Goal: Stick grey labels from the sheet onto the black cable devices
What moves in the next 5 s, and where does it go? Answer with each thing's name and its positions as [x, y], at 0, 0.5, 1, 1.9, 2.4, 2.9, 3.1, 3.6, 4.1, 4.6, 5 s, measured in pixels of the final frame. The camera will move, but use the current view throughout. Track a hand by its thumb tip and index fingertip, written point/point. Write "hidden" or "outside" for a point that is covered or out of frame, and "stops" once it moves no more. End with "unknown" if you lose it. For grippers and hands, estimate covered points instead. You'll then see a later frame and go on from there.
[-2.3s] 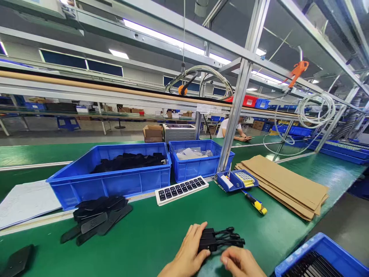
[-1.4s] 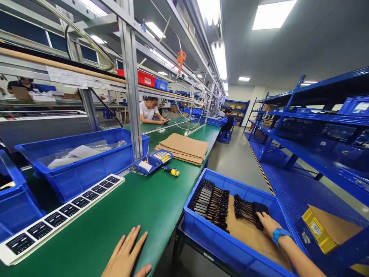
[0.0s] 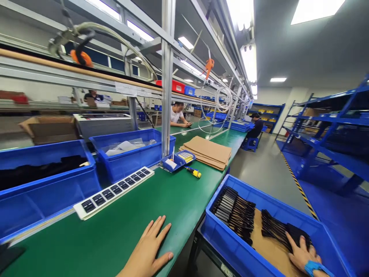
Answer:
white sheet of grey labels: [116, 190] [116, 190] [116, 190] [122, 192] [58, 230] outside outside outside outside outside outside
left hand: [169, 252]/[172, 225] [152, 267]/[152, 232] outside outside outside outside outside outside outside outside outside

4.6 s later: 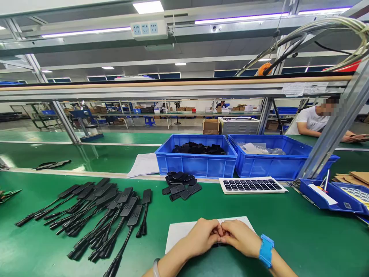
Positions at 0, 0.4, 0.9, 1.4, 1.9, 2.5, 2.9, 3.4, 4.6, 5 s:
white sheet of grey labels: [210, 232] [217, 228] [227, 223] [231, 225] [225, 229] [221, 226] [221, 223] [219, 203] [215, 204] [215, 204]
black cable device: [146, 198] [146, 198] [146, 198] [146, 198] [146, 198] [146, 198] [146, 198] [146, 198] hidden [150, 208]
dark grey label: hidden hidden hidden hidden hidden hidden hidden hidden [266, 189] [233, 222]
left hand: [216, 236]/[220, 237] [207, 229]/[208, 232] [201, 226]/[202, 231] [194, 229]/[199, 231] [208, 234]/[205, 234] [207, 229]/[204, 232] [195, 223]/[194, 222] [191, 212]/[191, 201] [156, 198]/[153, 189] [159, 196]/[154, 186]
right hand: [226, 237]/[226, 241] [225, 233]/[224, 238] [224, 230]/[224, 234] [223, 229]/[224, 235] [222, 233]/[221, 236] [235, 222]/[238, 229] [248, 222]/[248, 225] [252, 202]/[249, 203] [271, 188]/[272, 191] [234, 210]/[233, 219]

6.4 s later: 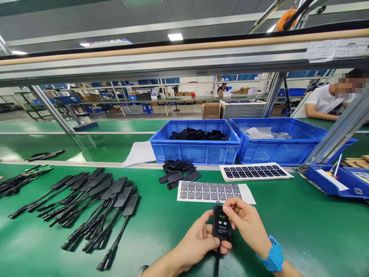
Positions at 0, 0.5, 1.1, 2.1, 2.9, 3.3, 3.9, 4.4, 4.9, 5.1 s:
black cable device: [220, 224] [221, 224] [222, 225] [212, 219] [284, 206] [296, 198] stops
black cable device: [131, 205] [131, 205] [131, 205] [131, 205] [131, 205] [131, 205] [125, 197] [171, 193] [212, 219] [216, 223]
dark grey label: [222, 222] [222, 223] [222, 224] [213, 215] [269, 202] [295, 196] stops
dark grey label: [236, 191] [236, 191] [236, 191] [236, 191] [236, 191] [235, 198] [233, 193] [227, 203] [222, 219] [219, 222]
left hand: [227, 243]/[223, 217] [227, 239]/[223, 218] [229, 239]/[223, 216] [216, 217]/[215, 211] [211, 225]/[214, 206] [208, 225]/[209, 206] [139, 197]/[138, 194] [169, 200]/[169, 195] [219, 236]/[216, 215] [220, 245]/[220, 218]
right hand: [223, 206]/[224, 210] [221, 207]/[223, 212] [221, 209]/[223, 213] [216, 219]/[209, 197] [259, 197]/[253, 183] [238, 187]/[237, 190] [244, 189]/[243, 191] [238, 194]/[237, 200] [225, 203]/[230, 209] [221, 207]/[225, 212]

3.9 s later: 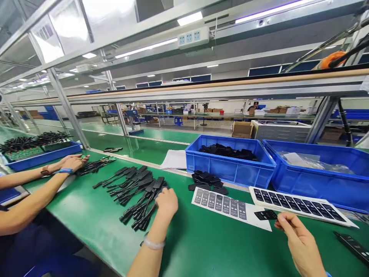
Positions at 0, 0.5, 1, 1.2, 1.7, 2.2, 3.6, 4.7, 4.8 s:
black cable device: [163, 192] [200, 199] [242, 234] [246, 240] [250, 242] [250, 243] [278, 230] [345, 247] [345, 247]
dark grey label: [266, 215] [260, 221] [253, 234] [250, 237] [252, 241] [251, 243] hidden [343, 245] [343, 245]
dark grey label: [242, 210] [242, 210] [242, 210] [242, 210] [242, 210] [242, 210] [242, 210] [248, 222] [252, 214]
left hand: [173, 195]/[172, 193] [198, 205]/[198, 200] [248, 255]/[245, 234] [250, 264]/[249, 239] [256, 260]/[252, 241] [257, 262]/[254, 242] [240, 241]/[242, 224] [242, 248]/[232, 221] [235, 234]/[227, 213]
right hand: [279, 216]/[278, 218] [273, 218]/[270, 224] [257, 222]/[262, 232] [252, 225]/[256, 233] [250, 228]/[254, 235] [249, 228]/[255, 237] [281, 240]/[273, 215] [255, 213]/[253, 217] [261, 213]/[260, 213]

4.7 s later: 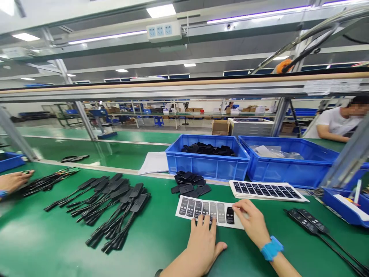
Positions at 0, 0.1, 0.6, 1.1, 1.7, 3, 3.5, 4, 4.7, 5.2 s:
black cable device: hidden hidden [135, 194] [217, 222] [231, 235] [224, 230] [224, 227] [288, 214] stops
dark grey label: [230, 215] [233, 208] [232, 216] [235, 221] [232, 233] [224, 228] [224, 224] [287, 213] stops
dark grey label: [221, 212] [221, 212] [221, 212] [221, 212] [221, 212] [221, 212] [221, 212] [221, 212] [225, 199] [222, 220]
left hand: [226, 242]/[216, 217] [219, 231]/[211, 211] [138, 193]/[134, 189] [221, 229]/[219, 219] [232, 258]/[232, 230] [225, 230]/[227, 226] [227, 227]/[227, 223] [213, 239]/[211, 215] [214, 232]/[206, 209] [142, 200]/[141, 196]
right hand: [236, 206]/[234, 210] [241, 205]/[239, 206] [242, 212]/[241, 211] [242, 212]/[240, 217] [233, 219]/[233, 224] [225, 240]/[222, 210] [227, 232]/[221, 210] [255, 219]/[242, 204] [235, 200]/[233, 202] [232, 214]/[233, 219]

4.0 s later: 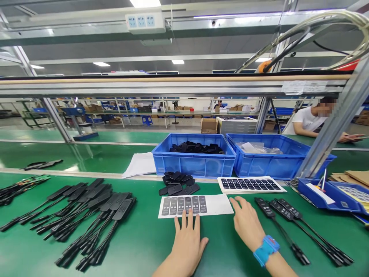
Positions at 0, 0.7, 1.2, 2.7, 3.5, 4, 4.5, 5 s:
black cable device: hidden hidden [118, 207] [214, 233] [210, 225] [208, 224] stops
dark grey label: [203, 204] [211, 198] [208, 221] [215, 229] [211, 220] stops
left hand: [202, 238]/[199, 214] [202, 231]/[195, 209] [125, 206]/[124, 203] [217, 248]/[212, 219] [211, 231]/[209, 213] [211, 225]/[207, 217] [212, 223]/[208, 216] [212, 222]/[209, 216]
right hand: [241, 214]/[229, 200] [222, 198]/[221, 200] [219, 212]/[220, 216] [214, 217]/[217, 221] [208, 231]/[211, 208] [209, 229]/[206, 209] [210, 228]/[205, 206] [209, 227]/[205, 205]

